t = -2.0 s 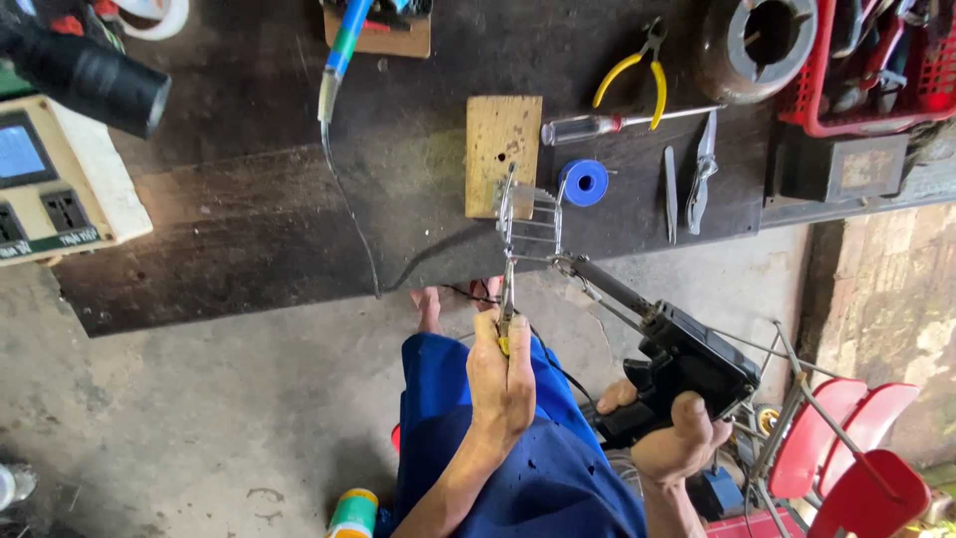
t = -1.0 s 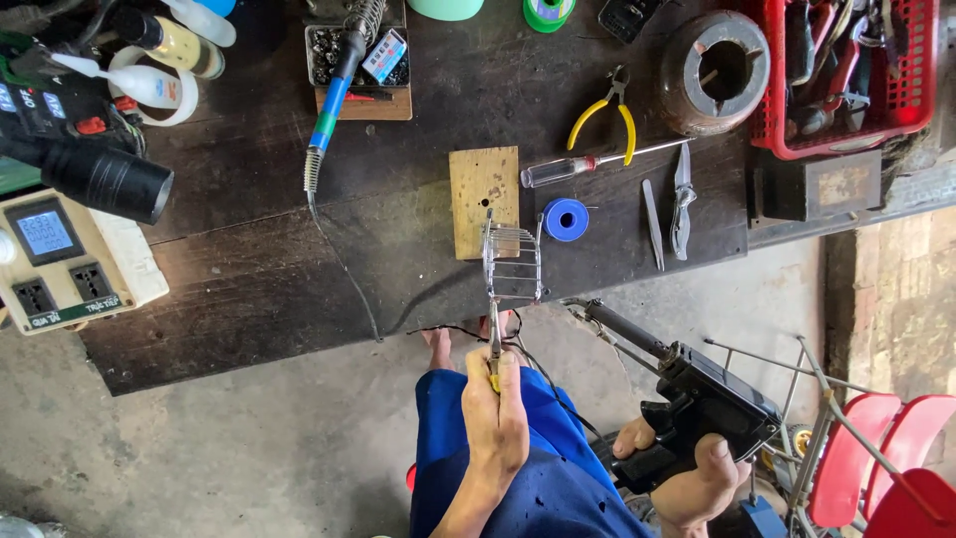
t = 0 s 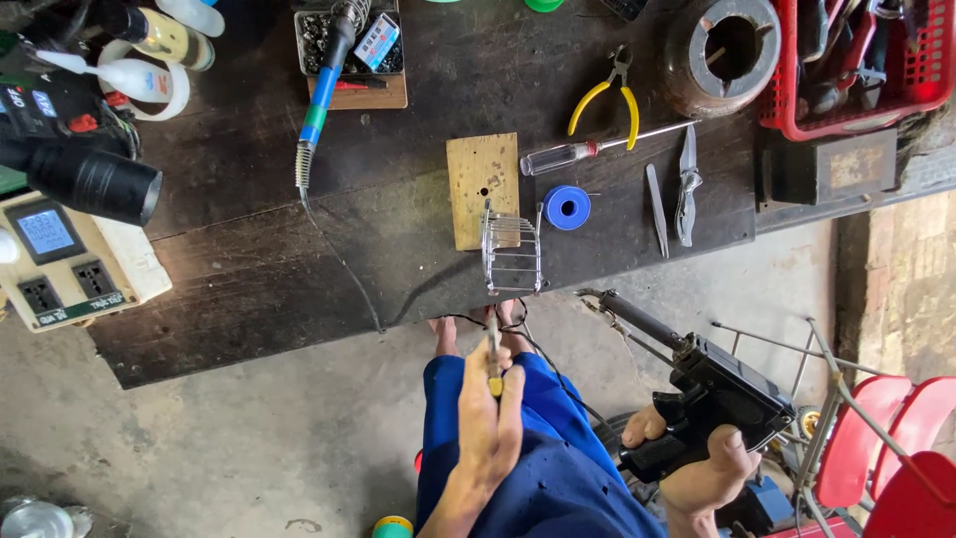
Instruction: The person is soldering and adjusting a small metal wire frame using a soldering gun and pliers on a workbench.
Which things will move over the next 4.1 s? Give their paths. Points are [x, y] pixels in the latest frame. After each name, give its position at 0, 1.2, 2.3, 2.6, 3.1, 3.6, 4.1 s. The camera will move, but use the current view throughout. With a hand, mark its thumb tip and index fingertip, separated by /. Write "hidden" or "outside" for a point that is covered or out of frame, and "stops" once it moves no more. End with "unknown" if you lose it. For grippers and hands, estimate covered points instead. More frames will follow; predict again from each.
black soldering gun: [714, 395] [678, 388] [617, 360] stops
yellow-handled needle-nose pliers: [493, 353] [481, 333] stops
left hand: [513, 368]/[508, 349] [491, 350]/[483, 318] [497, 341]/[498, 343] stops
right hand: [725, 429]/[663, 392] [684, 422]/[626, 422] [614, 388]/[578, 390] [612, 390]/[577, 418] [618, 389]/[585, 382] [620, 386]/[593, 384] [618, 389]/[586, 406]

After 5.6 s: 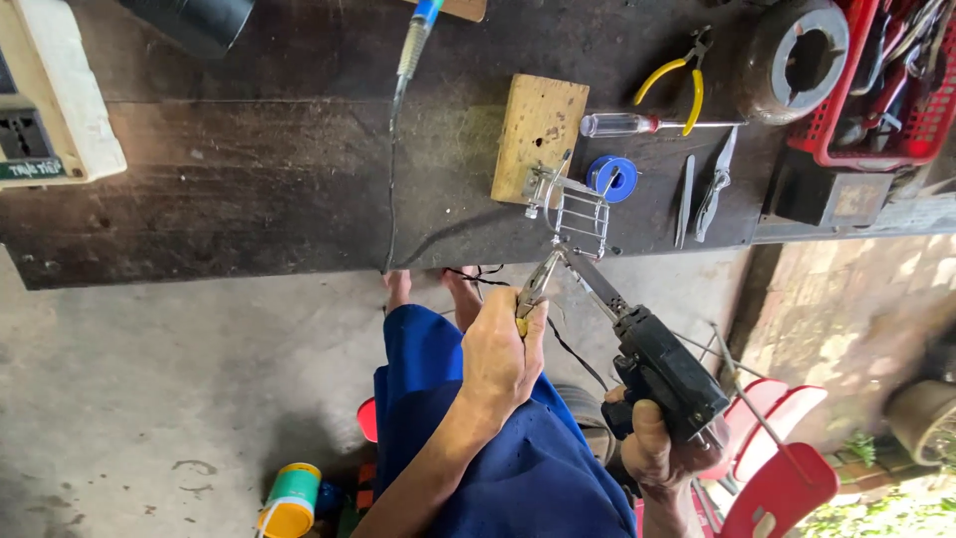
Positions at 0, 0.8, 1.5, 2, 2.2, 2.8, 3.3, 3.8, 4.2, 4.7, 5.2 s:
black soldering gun: [657, 366] [651, 362] [678, 372] [658, 367] [658, 367] [686, 365] [687, 361] [684, 355] [686, 358] [681, 353] [680, 350]
right hand: [645, 396]/[636, 377] [630, 392]/[638, 381] [653, 402]/[640, 416] [633, 396]/[663, 372] [635, 396]/[649, 381] [659, 399]/[681, 384] [669, 388]/[652, 363] [663, 385]/[633, 365] [668, 386]/[637, 365] [664, 384]/[621, 388] [663, 375]/[620, 381]

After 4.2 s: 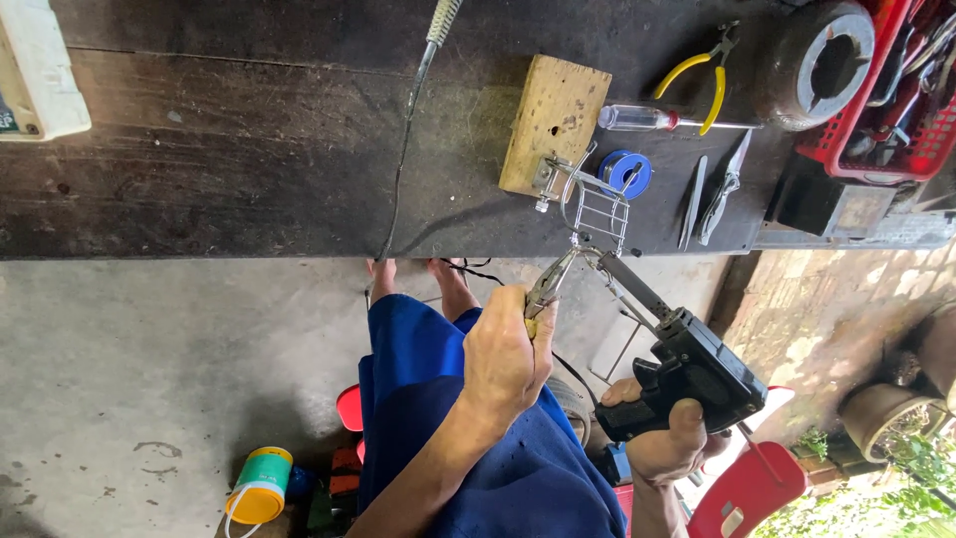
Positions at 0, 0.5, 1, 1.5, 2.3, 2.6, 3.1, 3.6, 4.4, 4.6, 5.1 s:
black soldering gun: [698, 366] [692, 360] [693, 358] [692, 356] [689, 360] [689, 362] [674, 370] stops
right hand: [680, 395]/[642, 369] [676, 392]/[626, 392] [676, 384]/[626, 386] [677, 385]/[627, 386] [687, 391]/[667, 378] [675, 388]/[653, 370] [657, 401]/[677, 377] [656, 407]/[678, 391] [659, 403]/[654, 387] [662, 402]/[666, 383] [661, 401]/[689, 381]

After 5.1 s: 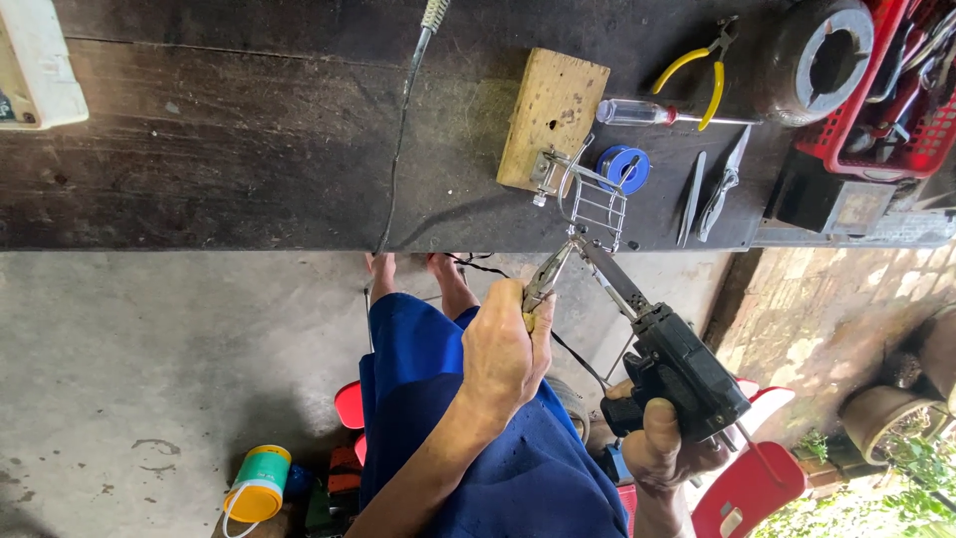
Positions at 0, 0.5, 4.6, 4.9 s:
black soldering gun: [678, 365] [767, 401] [753, 341] [721, 346]
yellow-handled needle-nose pliers: [541, 284] [540, 284] [565, 273] [563, 275]
left hand: [548, 299]/[528, 303] [548, 299]/[533, 298] [573, 301]/[549, 290] [570, 297]/[547, 293]
right hand: [658, 397]/[686, 377] [754, 454]/[673, 415] [724, 481]/[715, 463] [690, 375]/[706, 351]

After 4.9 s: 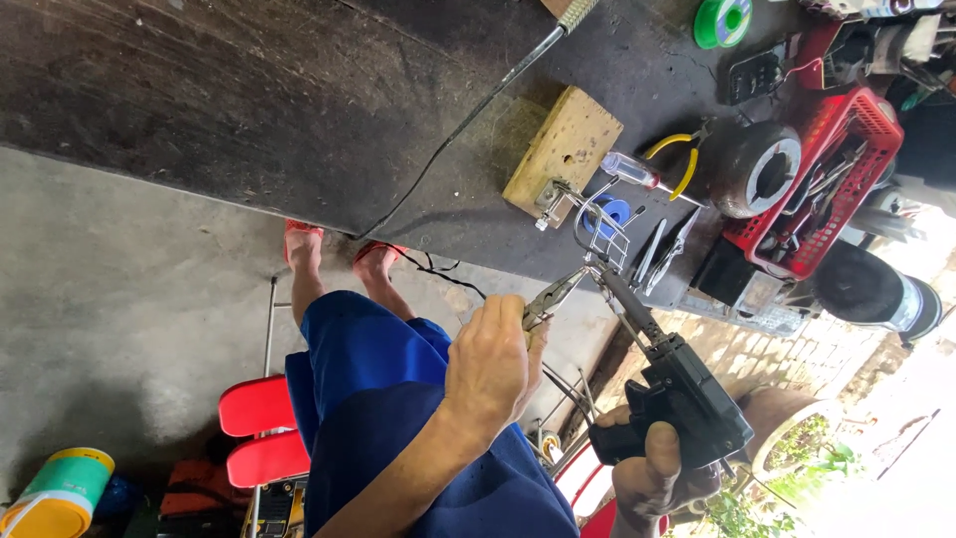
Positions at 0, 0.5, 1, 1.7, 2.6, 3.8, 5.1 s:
black soldering gun: [684, 393] [687, 386] [688, 385] [682, 382] [681, 383] [676, 380] [665, 364]
right hand: [659, 416]/[664, 396] [663, 414]/[659, 382] [665, 414]/[641, 392] [668, 413]/[650, 365] [668, 414]/[652, 367] [668, 404]/[643, 362] [671, 391]/[624, 367]

